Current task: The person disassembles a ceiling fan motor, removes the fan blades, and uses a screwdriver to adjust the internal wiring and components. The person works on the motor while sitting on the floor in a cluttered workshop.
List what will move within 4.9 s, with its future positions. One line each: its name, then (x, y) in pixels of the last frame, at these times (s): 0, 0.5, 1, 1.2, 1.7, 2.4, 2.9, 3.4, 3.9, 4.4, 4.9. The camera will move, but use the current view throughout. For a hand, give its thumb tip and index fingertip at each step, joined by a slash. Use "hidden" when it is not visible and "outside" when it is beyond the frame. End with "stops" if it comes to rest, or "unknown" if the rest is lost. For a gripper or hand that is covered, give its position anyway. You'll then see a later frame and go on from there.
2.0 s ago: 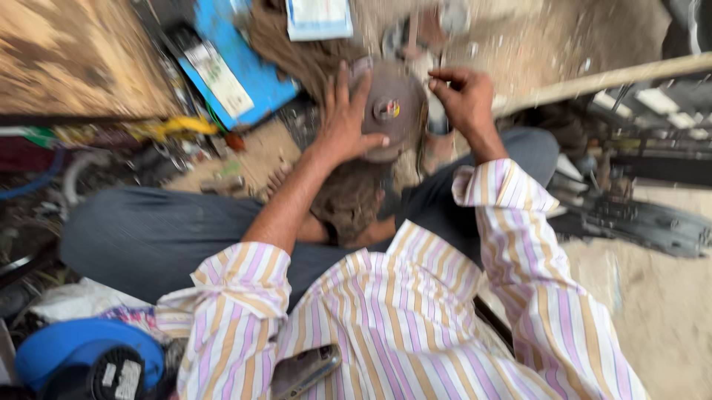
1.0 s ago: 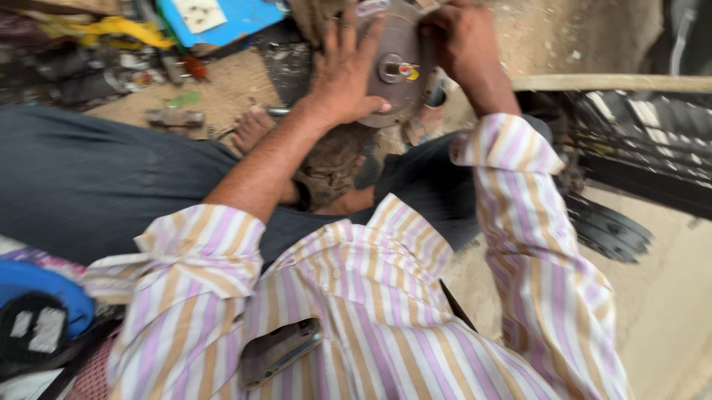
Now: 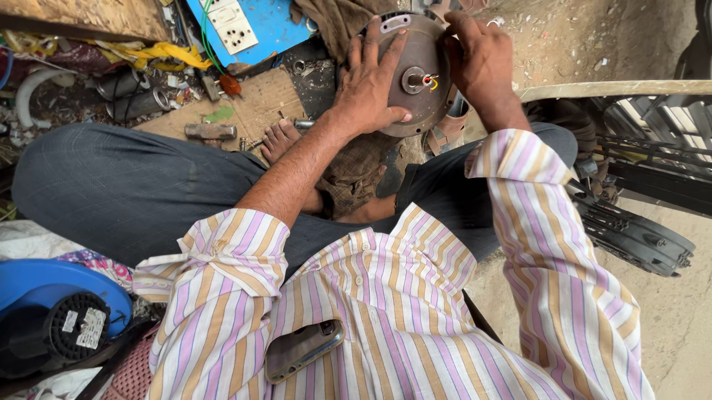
round brown ceiling fan motor: (409, 77) (410, 84) (400, 90) (397, 94) (419, 78) (403, 70) (406, 66) (401, 73) (398, 82) stops
left hand: (406, 120)/(403, 36) (402, 127)/(404, 40) (398, 124)/(400, 27) (419, 82)/outside (426, 128)/(426, 120) (416, 128)/(415, 125) (418, 130)/(421, 122) (414, 131)/(412, 123) (412, 139)/(409, 133) (410, 139)/(409, 133) (407, 137)/(411, 130)
right hand: (447, 32)/(446, 15) (443, 42)/(452, 12) (442, 42)/(456, 24) (447, 85)/(455, 67) (443, 118)/(449, 98) (432, 112)/(425, 99) (432, 113)/(431, 100) (427, 114)/(426, 102) (424, 123)/(423, 110) (430, 120)/(434, 107) (431, 132)/(447, 106)

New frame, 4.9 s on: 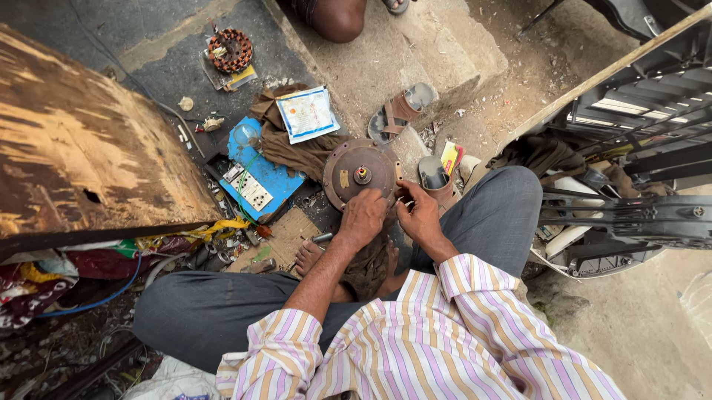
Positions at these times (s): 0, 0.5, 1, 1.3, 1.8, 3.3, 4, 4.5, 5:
dirty brown rag: (368, 267) (368, 267) (368, 267) (368, 267) (368, 267) (368, 267) (368, 267) (368, 267) (370, 240)
left hand: (385, 210)/(385, 204) (384, 209)/(381, 210) (389, 210)/(387, 208) (346, 176)/(337, 172) (339, 178)/(331, 175) (345, 174)/(331, 157) (315, 157)/(308, 164) unknown
right hand: (397, 199)/(398, 176) (397, 171)/(399, 153) (381, 149)/(367, 130) (378, 147)/(370, 132) (388, 133)/(382, 120) (389, 200)/(383, 184) (394, 155)/(386, 136) (392, 124)/(385, 122) (384, 131)/(379, 119)

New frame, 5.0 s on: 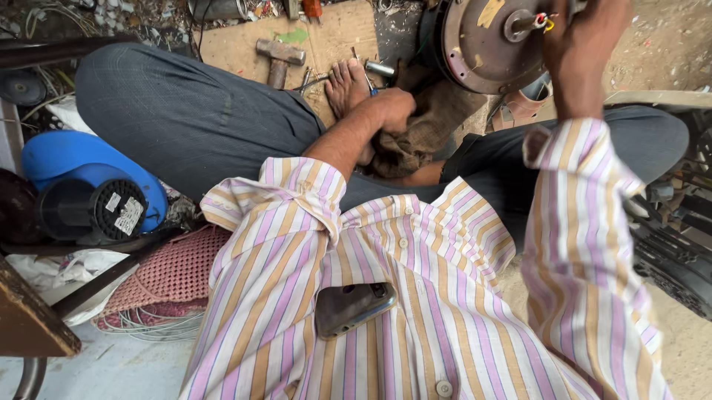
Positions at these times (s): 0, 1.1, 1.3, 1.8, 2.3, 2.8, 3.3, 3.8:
round brown ceiling fan motor: (503, 30) (376, 94) (376, 94) (376, 94) (376, 94) (376, 94) hidden hidden
dirty brown rag: (421, 124) (314, 97) (278, 105) (312, 108) (300, 148) (356, 163) hidden hidden
left hand: (396, 125)/(395, 119) (426, 54)/(399, 16) (410, 13)/outside (433, 19)/(425, 1) (370, 17)/(375, 8) (179, 117)/(163, 102) (236, 199)/(234, 194) (258, 118)/(248, 120)
right hand: (559, 8)/outside (454, 46)/outside (457, 58)/(376, 1) (423, 15)/outside (362, 76)/(369, 22) (382, 96)/(390, 49) outside (486, 12)/(488, 12)

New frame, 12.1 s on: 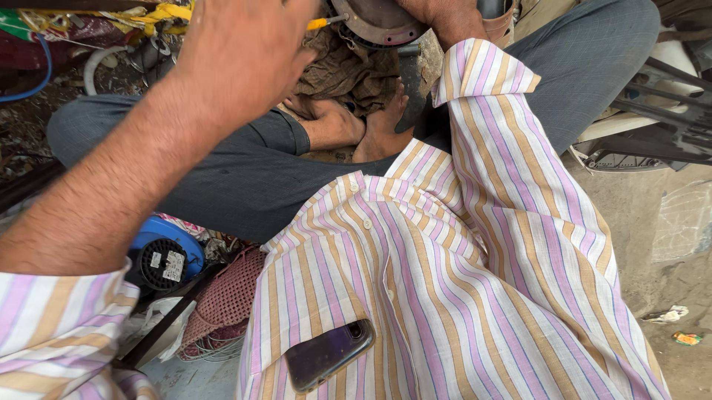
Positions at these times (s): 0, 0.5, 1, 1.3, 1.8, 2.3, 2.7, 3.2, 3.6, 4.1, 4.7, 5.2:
round brown ceiling fan motor: hidden hidden outside outside outside outside outside (333, 64) (306, 87) hidden hidden (323, 229)
green and yellow screwdriver: (315, 24) outside (341, 9) (320, 15) (323, 9) (293, 46) (294, 57) (194, 105) stops
left hand: (292, 33)/(286, 26) (299, 36)/(293, 18) (293, 27)/(291, 1) (292, 28)/(279, 28) (282, 34)/(273, 27) (283, 72)/(279, 54) (291, 74)/(281, 56) (302, 18)/(351, 9) outside outside/(487, 50) outside (56, 6)/outside

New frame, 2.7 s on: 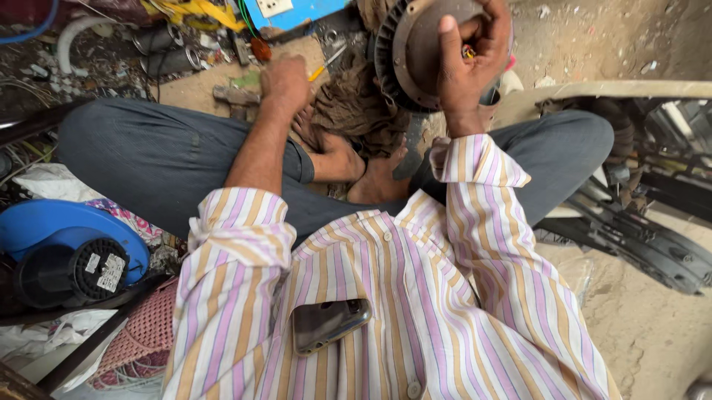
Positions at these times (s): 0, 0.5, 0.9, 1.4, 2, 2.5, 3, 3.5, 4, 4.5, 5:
round brown ceiling fan motor: (445, 51) (406, 100) (429, 121) hidden hidden (648, 246) (374, 160) (393, 126) (441, 148) (459, 128) (434, 130)
green and yellow screwdriver: (316, 74) (260, 101) (260, 101) (260, 101) (260, 101) (260, 101) (260, 101) (260, 101) (260, 101) (260, 101) hidden
left hand: (302, 88)/(296, 69) (366, 50)/(400, 54) outside/(445, 29) (532, 9)/(537, 124) (589, 40)/outside (313, 7)/outside (367, 117)/(427, 59) (391, 115)/(454, 98) (397, 163)/(455, 154) (228, 214)/(234, 216) (287, 223)/(282, 217)
right hand: (445, 13)/outside outside/(541, 65) unknown

